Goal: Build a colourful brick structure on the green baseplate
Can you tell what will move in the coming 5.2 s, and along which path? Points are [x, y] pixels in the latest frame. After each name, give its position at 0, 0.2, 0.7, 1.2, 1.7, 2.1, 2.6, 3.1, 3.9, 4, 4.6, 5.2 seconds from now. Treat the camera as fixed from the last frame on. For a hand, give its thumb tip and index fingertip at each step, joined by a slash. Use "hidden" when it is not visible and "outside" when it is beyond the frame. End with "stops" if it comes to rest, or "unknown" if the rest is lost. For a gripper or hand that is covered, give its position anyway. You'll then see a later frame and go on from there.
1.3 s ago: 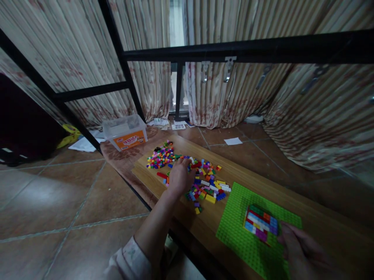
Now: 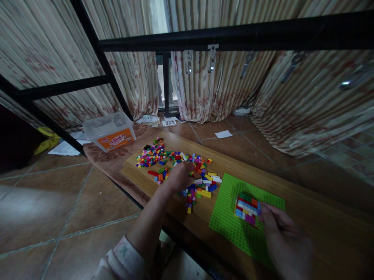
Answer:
multicoloured brick cluster: hidden hidden hidden hidden [236, 208] [248, 201] [246, 202] [244, 202] [242, 202] [240, 201] [234, 195] hidden
orange and purple brick piece: hidden hidden hidden hidden [242, 211] [254, 203] hidden hidden [249, 205] [251, 203] [253, 211] hidden
left hand: [190, 179]/[194, 173] [190, 174]/[195, 169] [191, 179]/[195, 174] [206, 178]/[206, 173] [243, 201]/[235, 212] [248, 207]/[249, 199] [248, 200]/[246, 201] [250, 195]/[247, 202] [239, 188]/[239, 200] [237, 186]/[237, 198] [232, 183]/[232, 194] [245, 196]/[246, 206]
right hand: [264, 207]/[259, 206] [263, 207]/[258, 206] [263, 207]/[258, 206] [260, 207]/[255, 203] [238, 215]/[237, 205] [246, 210]/[249, 203] [255, 203]/[244, 198] [255, 199]/[243, 205] [259, 197]/[245, 205] [262, 197]/[248, 204] [257, 196]/[245, 201] [251, 196]/[242, 199]

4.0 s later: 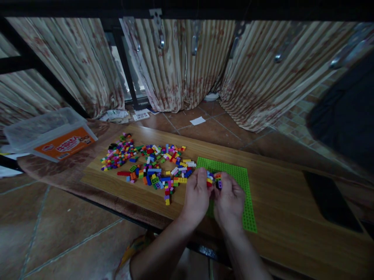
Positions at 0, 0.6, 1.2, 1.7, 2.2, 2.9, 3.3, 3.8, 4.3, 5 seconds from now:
left hand: [205, 168]/[207, 178] [201, 167]/[203, 176] [213, 175]/[215, 184] [209, 176]/[214, 182] [207, 177]/[211, 182] [202, 173]/[207, 178] [199, 170]/[205, 173] [200, 168]/[202, 173] [204, 166]/[205, 174] [204, 172]/[209, 173]
right hand: [226, 173]/[216, 182] [222, 173]/[214, 179] [217, 174]/[211, 179] [216, 175]/[210, 180] [214, 176]/[209, 182] [215, 174]/[206, 180] [211, 174]/[204, 178] [211, 174]/[203, 176] [204, 175]/[203, 175] [206, 175]/[201, 175]

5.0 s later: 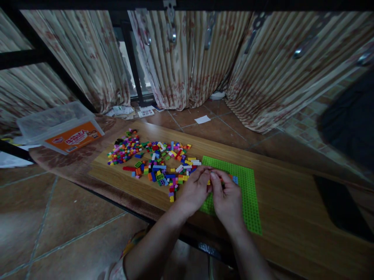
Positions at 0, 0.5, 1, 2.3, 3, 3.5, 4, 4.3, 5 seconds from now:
multicoloured brick cluster: hidden [212, 178] [212, 186] [209, 184] hidden hidden hidden [192, 181] hidden
small yellow brick: hidden [209, 183] [204, 182] [195, 179] [197, 172] hidden hidden hidden [113, 161]
left hand: [210, 171]/[216, 172] [213, 174]/[217, 172] [206, 171]/[211, 170] [200, 171]/[201, 170] [202, 176]/[208, 171] [202, 177]/[208, 169] [186, 160]/[190, 159] unknown
right hand: [213, 174]/[207, 173] [216, 173]/[208, 174] [214, 172]/[207, 177] [199, 174]/[196, 176] [203, 178]/[199, 179] [200, 178]/[198, 181] [198, 178]/[195, 181] [187, 178]/[187, 177] [167, 163]/[168, 160]

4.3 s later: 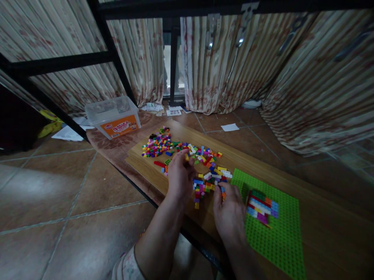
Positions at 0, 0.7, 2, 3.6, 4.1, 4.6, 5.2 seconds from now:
small yellow brick: hidden [151, 153] [161, 156] hidden hidden hidden hidden
small dark brick: hidden hidden [180, 167] hidden [216, 164] [249, 185] [268, 191]
right hand: [218, 187]/[216, 185] [196, 166]/[196, 163] [180, 171]/[181, 166] [177, 165]/[179, 166] [215, 172]/[216, 160] [249, 193]/[252, 179] [266, 195]/[271, 189]

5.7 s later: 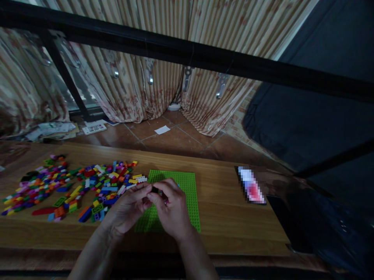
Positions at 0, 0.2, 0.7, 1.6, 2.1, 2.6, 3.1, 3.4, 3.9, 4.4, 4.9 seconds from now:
small dark brick: [155, 189] [153, 189] [155, 184] [166, 177] [165, 180] [155, 186] [159, 186] [160, 186] [183, 179] [190, 177] [190, 178]
small dark brick: hidden hidden hidden hidden hidden [151, 187] [155, 187] [157, 187] [160, 192] [163, 197] [167, 200]
right hand: [151, 195]/[147, 189] [150, 193]/[145, 190] [152, 189]/[148, 185] [163, 180]/[164, 176] [165, 181]/[164, 177] [157, 187]/[152, 183] [158, 186]/[155, 183] [162, 184]/[161, 181] [183, 180]/[184, 175] [189, 178]/[192, 173] [188, 179]/[192, 176]

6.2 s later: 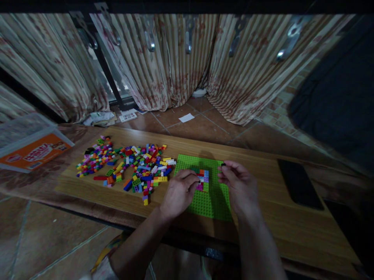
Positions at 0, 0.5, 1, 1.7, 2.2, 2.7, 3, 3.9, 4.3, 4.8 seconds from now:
small dark brick: [223, 165] [223, 165] [223, 165] [220, 166] [213, 170] [196, 177] [197, 177] hidden hidden [197, 184]
left hand: [197, 183]/[202, 184] [196, 182]/[200, 185] [197, 181]/[201, 184] [200, 189]/[201, 183] [187, 182]/[193, 172] [196, 182]/[201, 174] [196, 180]/[200, 179] [194, 174]/[193, 185] [194, 175]/[193, 188] [185, 178]/[188, 181]
right hand: [222, 165]/[224, 163] [222, 166]/[224, 163] [222, 166]/[224, 163] [219, 167]/[221, 164] [212, 172]/[215, 168] [199, 180]/[199, 175] [199, 177]/[199, 174] [195, 182]/[194, 177] [196, 185]/[193, 183] [201, 186]/[200, 185]

